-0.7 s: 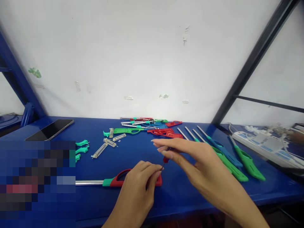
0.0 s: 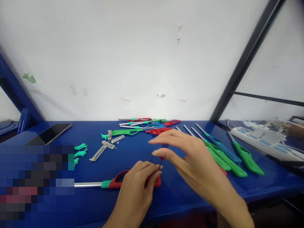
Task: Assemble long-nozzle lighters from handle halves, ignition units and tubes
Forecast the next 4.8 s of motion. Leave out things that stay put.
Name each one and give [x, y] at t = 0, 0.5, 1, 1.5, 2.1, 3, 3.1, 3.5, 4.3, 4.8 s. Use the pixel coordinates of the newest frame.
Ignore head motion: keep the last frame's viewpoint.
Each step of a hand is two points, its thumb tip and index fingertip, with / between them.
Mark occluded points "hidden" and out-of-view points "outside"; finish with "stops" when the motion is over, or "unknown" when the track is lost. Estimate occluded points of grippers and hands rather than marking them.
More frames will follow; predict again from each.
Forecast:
small screwdriver with purple-red handle: [161, 159] [162, 160] [162, 161] [162, 166] [163, 158] [163, 158] [162, 156] [164, 156] [162, 159] [167, 158]
left hand: [157, 170]/[164, 177] [157, 172]/[163, 178] [157, 172]/[164, 179] [157, 173]/[163, 181] [152, 179]/[163, 175] [156, 173]/[164, 175] stops
right hand: [156, 149]/[149, 148] [161, 154]/[151, 150] [165, 152]/[153, 148] [163, 156]/[153, 155] [157, 157]/[160, 156] [159, 158]/[160, 155] [159, 157]/[158, 148] [157, 156]/[156, 152] [158, 151]/[161, 149] [160, 149]/[169, 149]

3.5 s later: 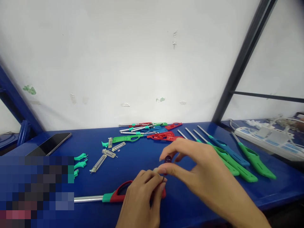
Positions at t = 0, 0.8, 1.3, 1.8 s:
small screwdriver with purple-red handle: [167, 164] [166, 168] [171, 166] [175, 150]
left hand: [160, 182]/[170, 183] [161, 183]/[170, 186] [161, 183]/[169, 187] [150, 190]/[161, 176]
right hand: [160, 165]/[158, 161] [160, 160]/[164, 158] [163, 157]/[172, 157] [174, 136]/[181, 138]

